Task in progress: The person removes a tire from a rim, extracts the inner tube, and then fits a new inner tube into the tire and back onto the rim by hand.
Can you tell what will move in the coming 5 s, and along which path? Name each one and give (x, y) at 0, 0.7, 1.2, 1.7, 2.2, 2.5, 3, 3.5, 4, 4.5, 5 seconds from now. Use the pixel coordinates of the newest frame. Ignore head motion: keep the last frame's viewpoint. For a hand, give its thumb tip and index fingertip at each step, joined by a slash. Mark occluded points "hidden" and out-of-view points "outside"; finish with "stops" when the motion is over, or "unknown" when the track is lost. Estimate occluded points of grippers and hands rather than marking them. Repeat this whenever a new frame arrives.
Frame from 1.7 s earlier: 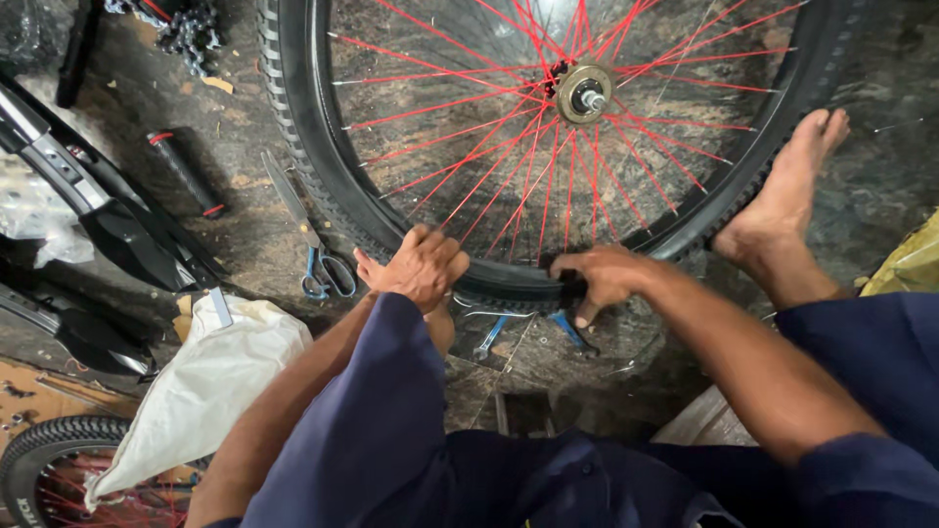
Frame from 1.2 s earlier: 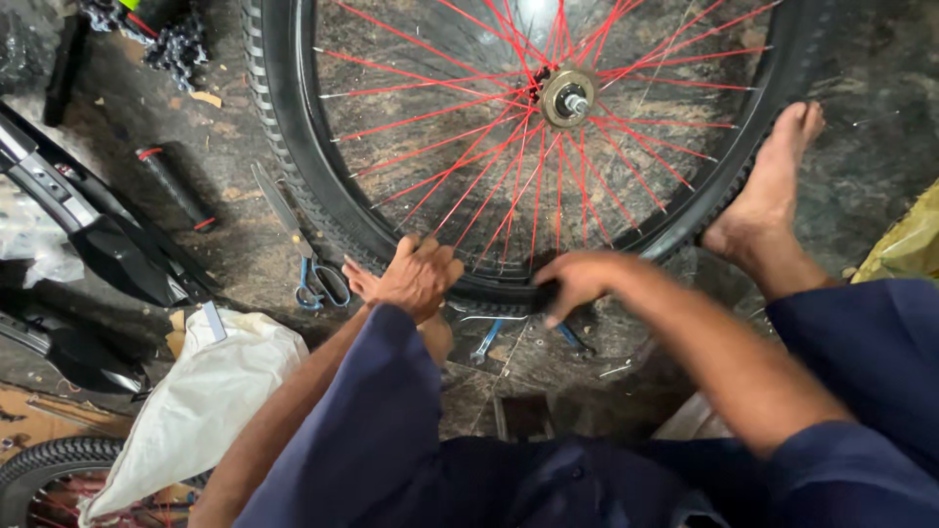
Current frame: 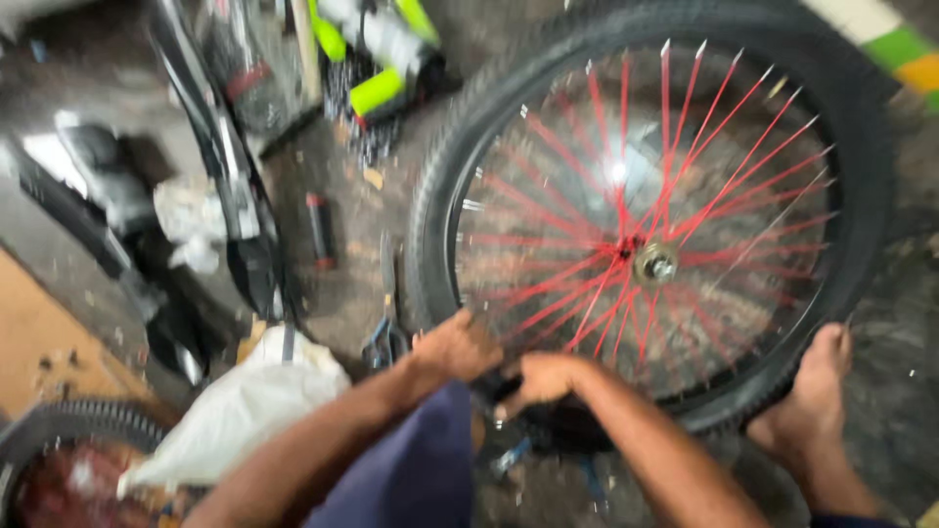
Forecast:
bicycle wheel with red spokes and black tire: (643, 242) (627, 213) (656, 212) (661, 225) (641, 210) (658, 223) (624, 229) (647, 232) (637, 232) (635, 218) (637, 220)
bent metal tire lever: (514, 422) (514, 422) (514, 422) (514, 422) (514, 422) (514, 422) (514, 422) (514, 422) (514, 422) (506, 432) (560, 481)
left hand: (490, 363)/(490, 355) (463, 306)/(408, 280) (469, 300)/(461, 278) (451, 270)/(463, 268) (474, 317)/(442, 284) (487, 327)/(425, 282) (488, 363)/(491, 357) (512, 350)/(516, 345) (520, 394)/(521, 348) (488, 315)/(449, 284) (483, 305)/(454, 273)
right hand: (504, 414)/(498, 387) (480, 373)/(477, 362) (494, 348)/(519, 308) (473, 330)/(494, 330) (541, 409)/(555, 366) (550, 404)/(566, 370) (529, 413)/(552, 370) (556, 400)/(554, 373) (516, 462)/(513, 444) (508, 460)/(526, 434) (576, 494)/(582, 478)

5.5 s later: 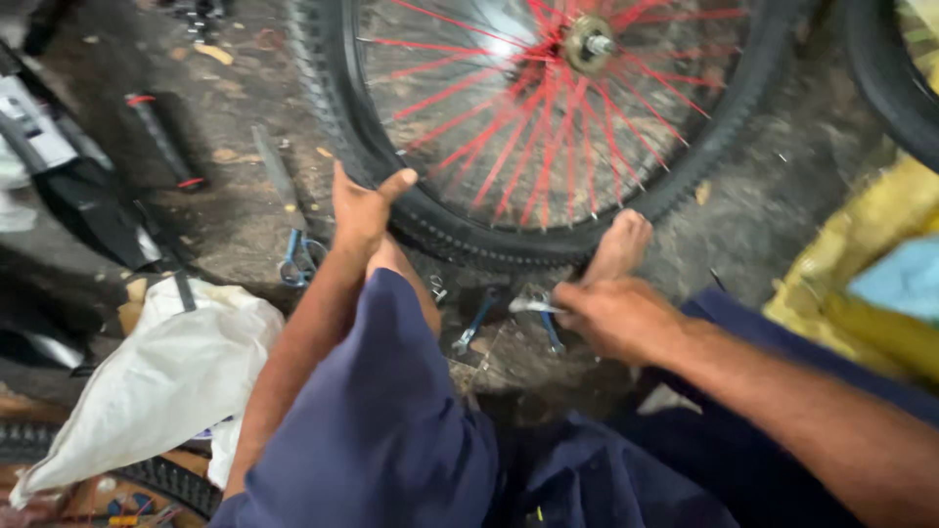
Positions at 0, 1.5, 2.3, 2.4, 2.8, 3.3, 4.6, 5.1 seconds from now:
bicycle wheel with red spokes and black tire: (555, 47) (571, 46) (577, 58) (580, 64) (580, 52) (567, 47) (554, 25) (546, 45)
bent metal tire lever: (538, 307) (437, 223) (517, 225) (515, 231) (504, 258) (519, 249) (518, 276) (506, 296)
left hand: (413, 172)/(370, 141) (408, 185)/(398, 168) (449, 228)/(430, 185) (449, 225)/(427, 190) (448, 223)/(426, 190) (445, 221)/(427, 183) (440, 233)/(429, 175) (440, 218)/(451, 161)
right hand: (569, 322)/(569, 306) (439, 251)/(446, 259) (532, 232)/(538, 239) (529, 243)/(537, 245) (498, 276)/(494, 290) (532, 271)/(545, 275) (544, 293)/(547, 288) (527, 304)/(530, 302)

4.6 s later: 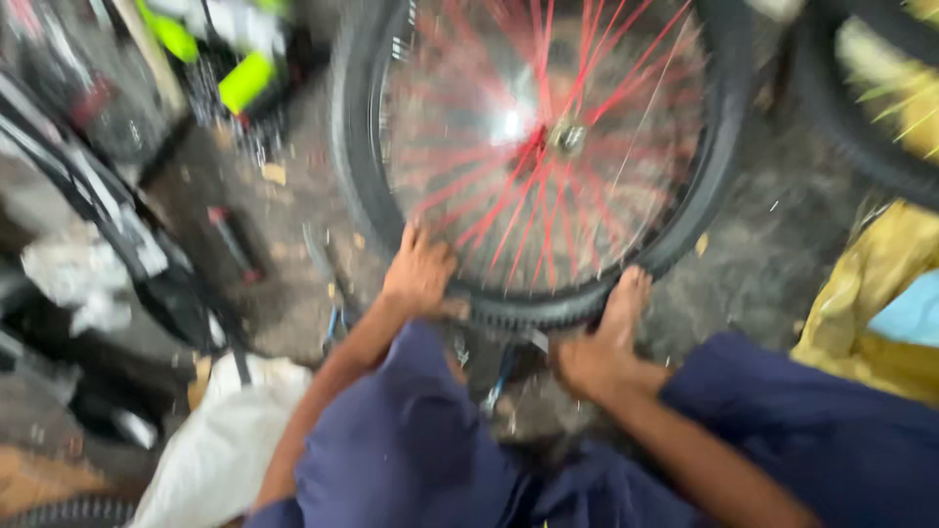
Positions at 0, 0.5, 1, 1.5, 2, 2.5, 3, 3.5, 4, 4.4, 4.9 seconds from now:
bicycle wheel with red spokes and black tire: (543, 125) (537, 143) (533, 151) (537, 176) (542, 160) (532, 147) stops
bent metal tire lever: (538, 340) (528, 359) (594, 334) (575, 309) (524, 405) (507, 376) stops
left hand: (462, 307)/(448, 256) (460, 294)/(465, 244) (392, 253)/(371, 252) (387, 267)/(385, 258) (345, 211)/(335, 209) (369, 210)/(370, 207) (379, 217)/(377, 209) (370, 219)/(371, 207) (371, 207)/(372, 205) (386, 252)/(379, 234) (387, 250)/(380, 234)
right hand: (566, 355)/(569, 350) (551, 367)/(555, 364) (627, 308)/(676, 294) (597, 328)/(595, 322) (550, 403)/(548, 396) (469, 317)/(464, 304) (409, 240)/(414, 237) (410, 243)/(402, 230) (414, 242)/(402, 225) (410, 246)/(402, 234) (416, 251)/(400, 235)

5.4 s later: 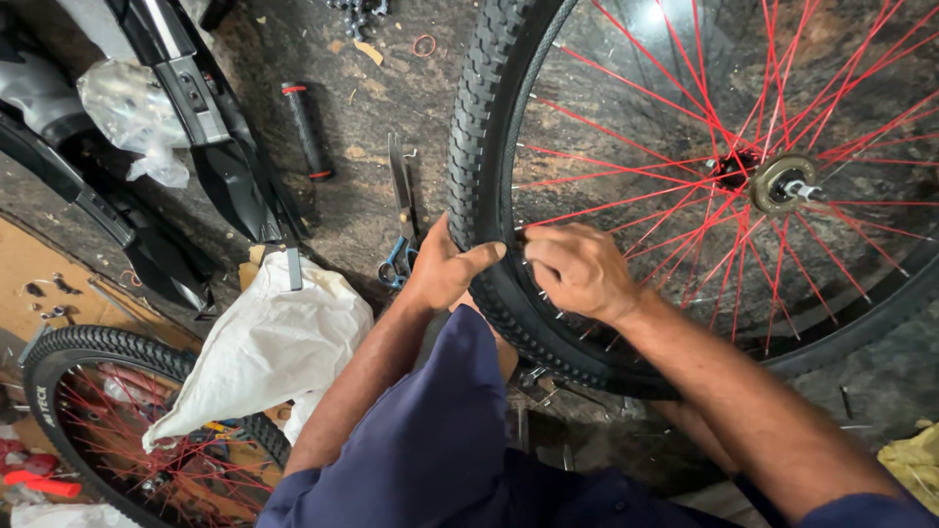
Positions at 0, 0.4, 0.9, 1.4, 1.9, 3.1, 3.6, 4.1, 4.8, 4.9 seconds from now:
left hand: (499, 248)/(492, 217) (499, 248)/(491, 214) (499, 246)/(490, 212) (503, 245)/(490, 201) (493, 209)/(490, 186) (488, 193)/(504, 192) (485, 192)/(508, 195) (492, 183)/(506, 184) unknown
right hand: (534, 259)/(529, 249) (542, 268)/(533, 256) (539, 262)/(525, 235) (547, 251)/(547, 221) (541, 252)/(550, 250) (532, 238)/(536, 227) (534, 250)/(533, 238) (534, 389)/(583, 320) outside unknown

